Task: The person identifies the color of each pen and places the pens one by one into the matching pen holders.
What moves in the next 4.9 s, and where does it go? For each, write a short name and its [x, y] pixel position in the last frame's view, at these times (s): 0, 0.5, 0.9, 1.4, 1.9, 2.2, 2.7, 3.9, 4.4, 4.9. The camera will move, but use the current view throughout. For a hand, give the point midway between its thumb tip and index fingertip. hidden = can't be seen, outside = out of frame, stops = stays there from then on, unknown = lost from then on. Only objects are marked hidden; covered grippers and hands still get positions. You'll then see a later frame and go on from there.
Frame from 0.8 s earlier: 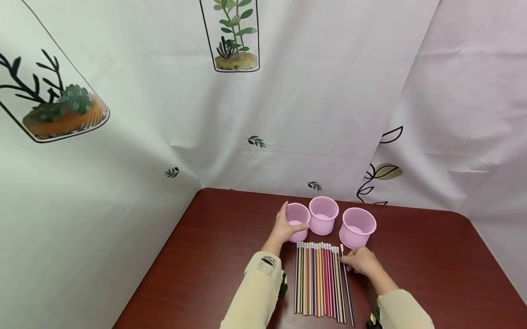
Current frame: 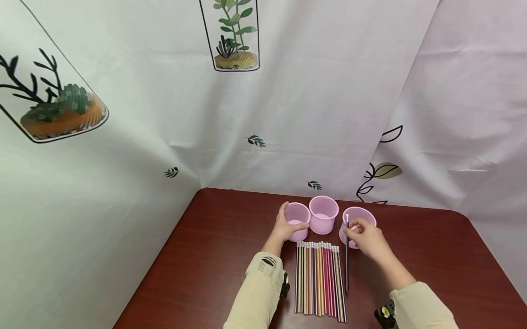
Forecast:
dark blue striped pencil: [347, 253] [351, 230] [358, 213] [363, 196] [374, 190] [371, 205] [369, 216] stops
right hand: [347, 232] [352, 211] [361, 192] [372, 177] [385, 180] [386, 195] [382, 209] [382, 211] [392, 202] [340, 238]

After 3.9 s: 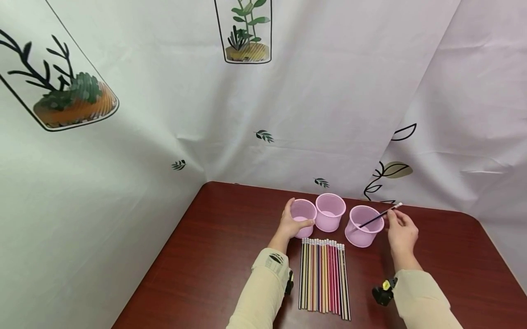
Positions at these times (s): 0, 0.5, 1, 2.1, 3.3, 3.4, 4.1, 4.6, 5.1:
dark blue striped pencil: [347, 282] [347, 282] [347, 282] [348, 282] [353, 279] [353, 278] [349, 265] [351, 252] [355, 238]
right hand: [391, 211] [402, 202] [348, 237] [348, 264] [351, 259] [350, 258] [348, 244] [349, 231] [352, 216]

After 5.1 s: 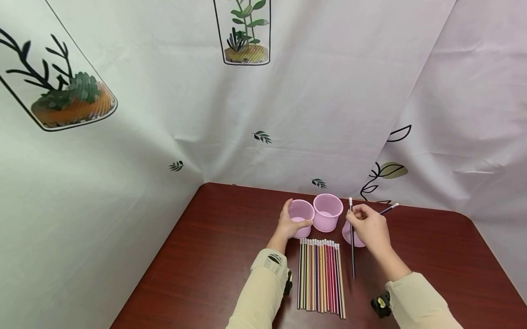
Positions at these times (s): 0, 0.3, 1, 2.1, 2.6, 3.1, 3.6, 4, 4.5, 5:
dark blue striped pencil: [352, 238] [356, 228] [374, 200] [387, 211] [384, 219] [381, 218] [381, 216] stops
right hand: [350, 216] [356, 205] [380, 183] [400, 203] [395, 211] [390, 214] [388, 213] [365, 218] [337, 255] [338, 257]

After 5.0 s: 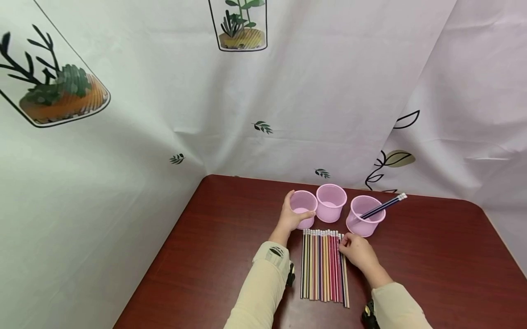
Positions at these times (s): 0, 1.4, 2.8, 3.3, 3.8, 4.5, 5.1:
dark blue striped pencil: [343, 271] [342, 263] [354, 228] [370, 211] [392, 194] [388, 207] [385, 210]
right hand: [341, 249] [341, 245] [355, 206] [379, 190] [411, 183] [401, 203] [395, 206]

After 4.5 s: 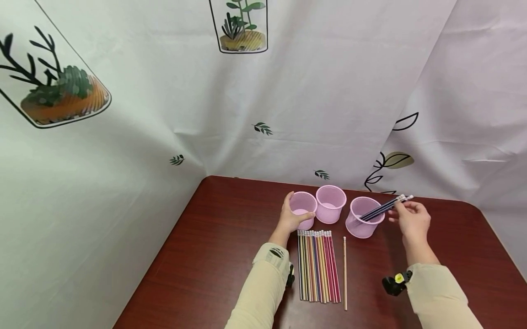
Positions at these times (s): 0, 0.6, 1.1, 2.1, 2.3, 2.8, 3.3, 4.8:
dark blue striped pencil: [299, 265] [299, 265] [299, 265] [299, 265] [299, 265] [302, 265] [303, 267] [322, 229]
left hand: [301, 204] [301, 203] [300, 204] [291, 246] [295, 248] [300, 250] [301, 247] [322, 216]
right hand: [400, 204] [395, 208] [376, 211] [369, 215] stops

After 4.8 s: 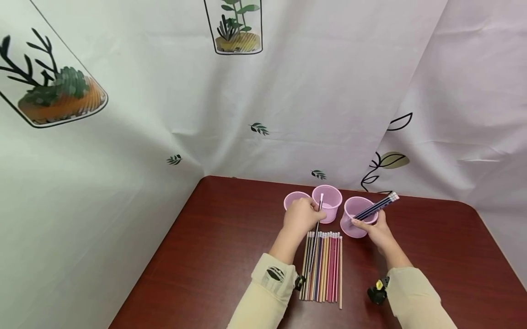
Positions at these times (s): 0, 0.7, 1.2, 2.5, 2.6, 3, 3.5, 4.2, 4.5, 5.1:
dark blue striped pencil: [317, 228] [357, 193] [361, 205] [372, 204] stops
dark blue striped pencil: [307, 266] [307, 266] [307, 266] [307, 266] [307, 266] [307, 266] [306, 267] [303, 266] [304, 258] [310, 248]
left hand: [317, 215] [355, 182] [363, 202] [331, 212] [326, 216] [308, 241] [305, 251] [305, 248] [307, 245] [311, 234]

